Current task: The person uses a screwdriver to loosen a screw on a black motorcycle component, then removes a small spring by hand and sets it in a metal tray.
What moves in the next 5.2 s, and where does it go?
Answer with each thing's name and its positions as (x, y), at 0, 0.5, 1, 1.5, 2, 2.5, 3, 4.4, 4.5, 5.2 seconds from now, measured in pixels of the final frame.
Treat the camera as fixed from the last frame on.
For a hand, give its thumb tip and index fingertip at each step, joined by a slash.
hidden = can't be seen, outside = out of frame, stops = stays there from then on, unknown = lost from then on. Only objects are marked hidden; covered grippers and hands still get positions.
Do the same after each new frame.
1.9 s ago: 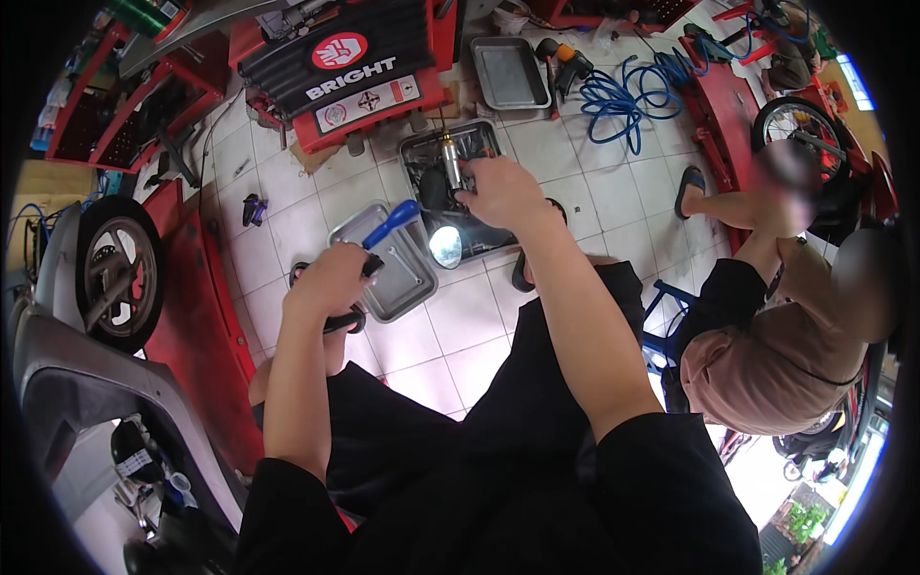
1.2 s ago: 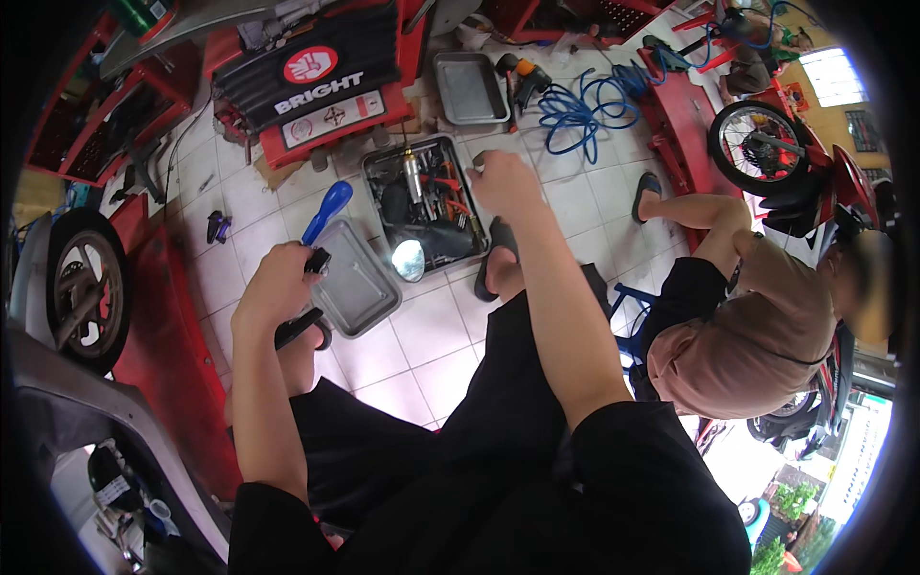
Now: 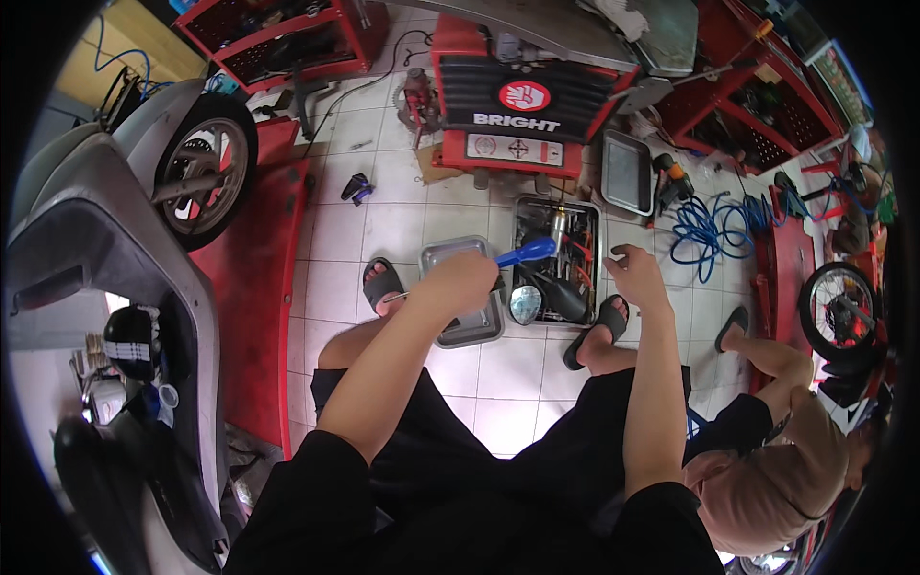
blue-handled screwdriver: (512, 257) (516, 267) (527, 330) (501, 331) (526, 338) (527, 325) (461, 322) (503, 313) (501, 312) (495, 318)
black motorcycle mirror with stem: (497, 282) (479, 333) (463, 377) (439, 390) (447, 374) (427, 361) (413, 351) (432, 342) stops
small metal bolt: (615, 257) (601, 260) (441, 195) hidden hidden hidden hidden hidden hidden hidden
left hand: (475, 288)/(478, 285) (486, 297)/(486, 296) (504, 365)/(500, 364) (490, 343)/(480, 347) (507, 364)/(504, 360) (482, 345)/(484, 335) (431, 348)/(425, 330) (464, 337)/(461, 318) (458, 330)/(459, 319) (456, 337)/(455, 323)
right hand: (606, 260)/(615, 255) (591, 266)/(598, 260) (442, 200)/(446, 197) (421, 185)/(426, 181) (477, 259)/(483, 255) unknown

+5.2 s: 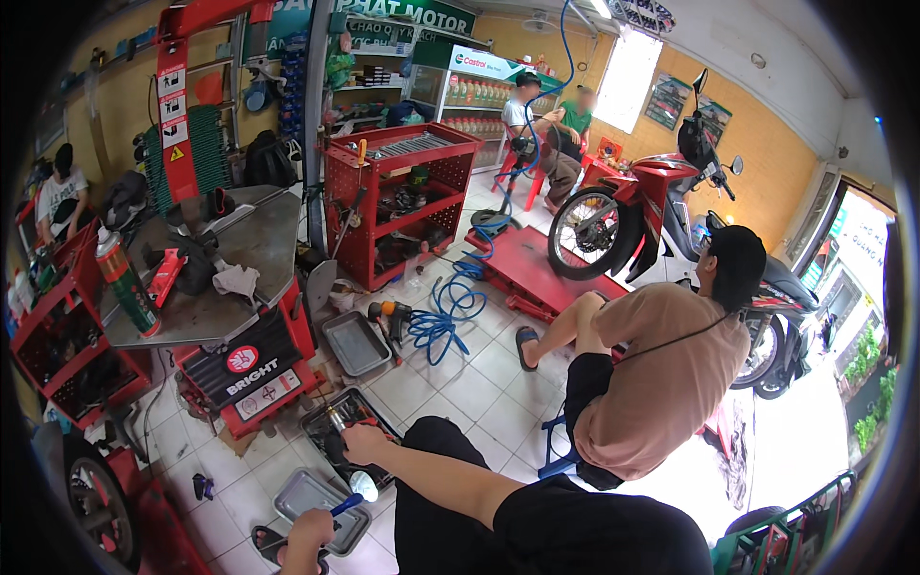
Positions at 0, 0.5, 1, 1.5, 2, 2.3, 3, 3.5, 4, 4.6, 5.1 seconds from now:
blue-handled screwdriver: (342, 507) (342, 505) (343, 505) (343, 506) (343, 507) (343, 505) (344, 506) (344, 506) (344, 505) (342, 506) (317, 488)

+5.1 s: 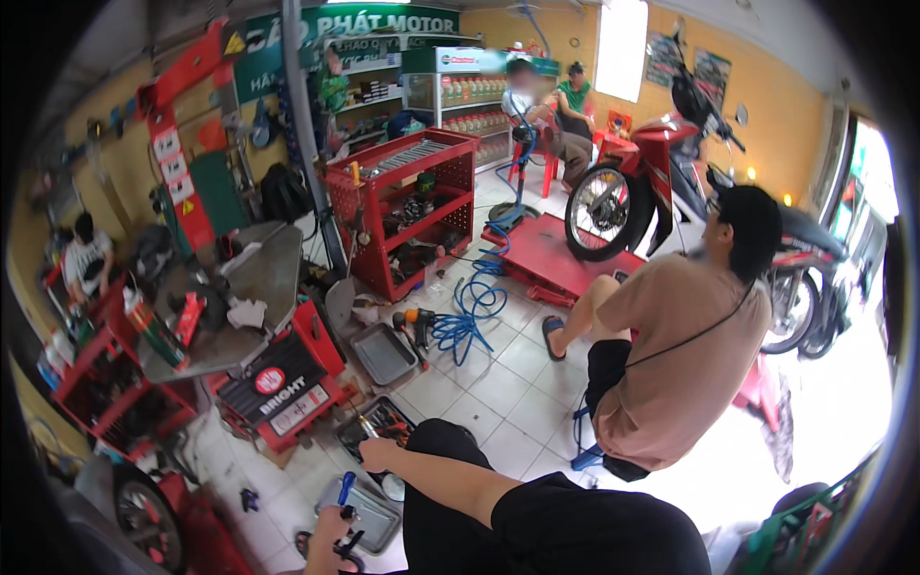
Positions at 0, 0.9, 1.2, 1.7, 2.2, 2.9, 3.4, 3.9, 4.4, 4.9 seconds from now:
blue-handled screwdriver: (344, 493) (269, 554) outside stops
black motorcycle mirror with stem: (348, 543) (312, 538) (315, 554) (320, 548) stops
left hand: (357, 521)/(348, 517) (304, 528)/(292, 523) (301, 544)/(300, 543) stops
right hand: (365, 465)/(370, 456) (379, 422)/(366, 417) (375, 425)/(364, 423) (391, 411)/(382, 413) (388, 417)/(380, 418) (392, 417)/(386, 418) stops

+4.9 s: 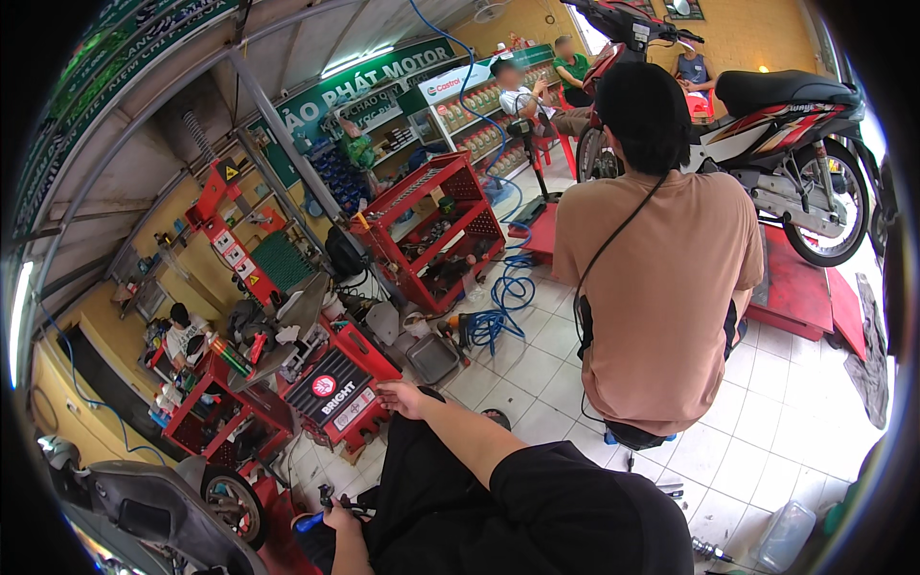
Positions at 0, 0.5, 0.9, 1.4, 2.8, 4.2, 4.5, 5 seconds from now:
small metal bolt: (377, 387) hidden hidden hidden (372, 407) stops
right hand: (380, 384)/(377, 386) (264, 389)/(282, 395) (222, 393)/(230, 398) (380, 394)/(377, 401) (375, 401)/(373, 402) (374, 408)/(372, 408) (371, 408)/(368, 408) (378, 407)/(377, 406)

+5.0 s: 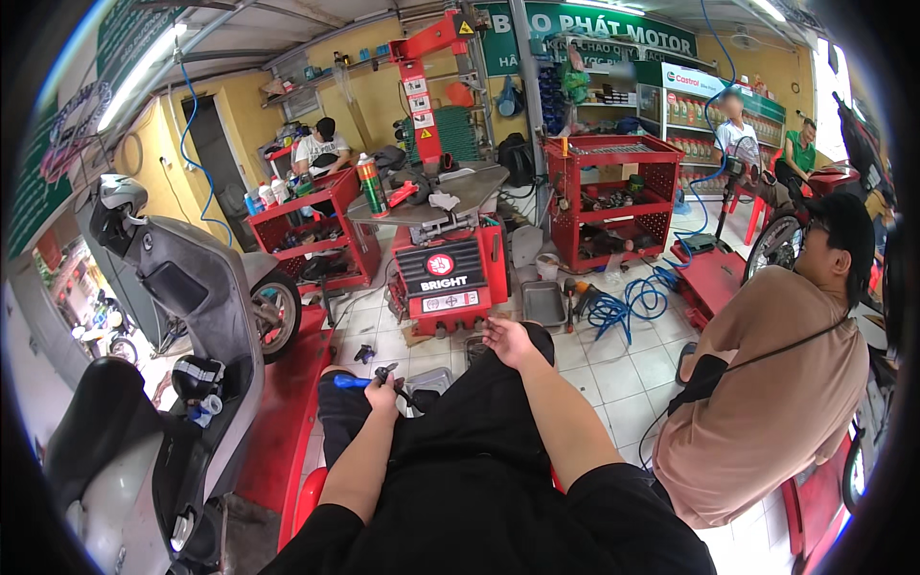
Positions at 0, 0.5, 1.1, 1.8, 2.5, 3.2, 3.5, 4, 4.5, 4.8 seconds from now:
blue-handled screwdriver: (355, 382) (357, 383) (350, 379) (351, 381) (356, 383) (376, 374) (377, 377) (395, 379) (389, 380) (386, 378)
black motorcycle mirror with stem: (400, 390) (403, 390) (394, 388) (395, 390) (400, 393) (428, 393) (430, 390) (441, 393) (437, 395) (433, 394)
small metal bolt: (482, 319) (485, 323) (481, 319) (477, 321) (472, 327) (463, 351) (464, 353) (466, 358) (464, 359) (458, 356)
left hand: (392, 375)/(392, 373) (391, 375)/(391, 374) (383, 370)/(383, 368) (384, 371)/(384, 370) (389, 373)/(390, 372) (411, 371)/(410, 367) (412, 370)/(411, 368) (425, 378)/(425, 377) stops
right hand: (491, 319)/(490, 318) (492, 320)/(490, 321) (486, 318)/(482, 317) (482, 321)/(479, 317) (476, 323)/(475, 325) (465, 347)/(468, 350) (467, 358)/(470, 359) (463, 356)/(470, 366) (463, 357)/(472, 365) (453, 357)/(460, 361)

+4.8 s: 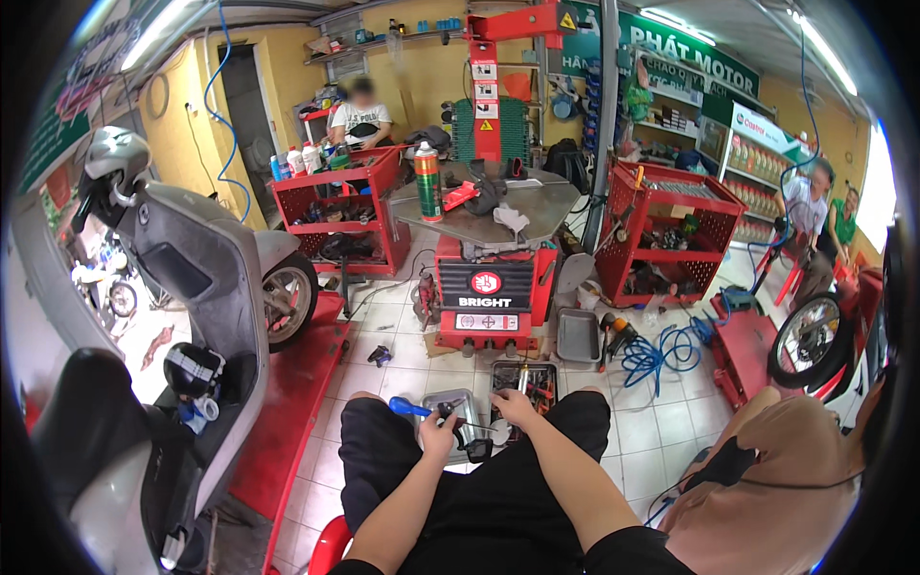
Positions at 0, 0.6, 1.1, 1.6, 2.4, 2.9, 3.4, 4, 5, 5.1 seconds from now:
blue-handled screwdriver: (414, 410) (419, 403) (422, 402) (420, 398) (446, 397) (446, 403) (434, 404) (436, 406) (431, 372) (426, 366)
black motorcycle mirror with stem: (464, 436) (464, 427) (454, 429) (448, 426) (469, 417) (468, 424) (464, 427) (467, 427) (463, 407) (462, 401)
small metal bolt: (494, 392) (482, 395) hidden hidden hidden (478, 405) (478, 404) (476, 405) (473, 377) (469, 368)
left hand: (456, 413)/(455, 411) (455, 414)/(455, 409) (456, 423)/(457, 412) (451, 422)/(451, 414) (456, 425)/(457, 414) (464, 429)/(461, 419) (458, 428)/(454, 420) (459, 430)/(453, 424) (461, 396)/(458, 388) (459, 388)/(456, 381)
right hand: (490, 395)/(494, 397) (482, 392)/(478, 399) (467, 393)/(461, 405) (455, 395)/(453, 405) (471, 401)/(475, 392) (475, 405)/(474, 408) (476, 399)/(475, 412) (476, 400)/(475, 414) (480, 371)/(474, 386) (477, 366)/(470, 383)

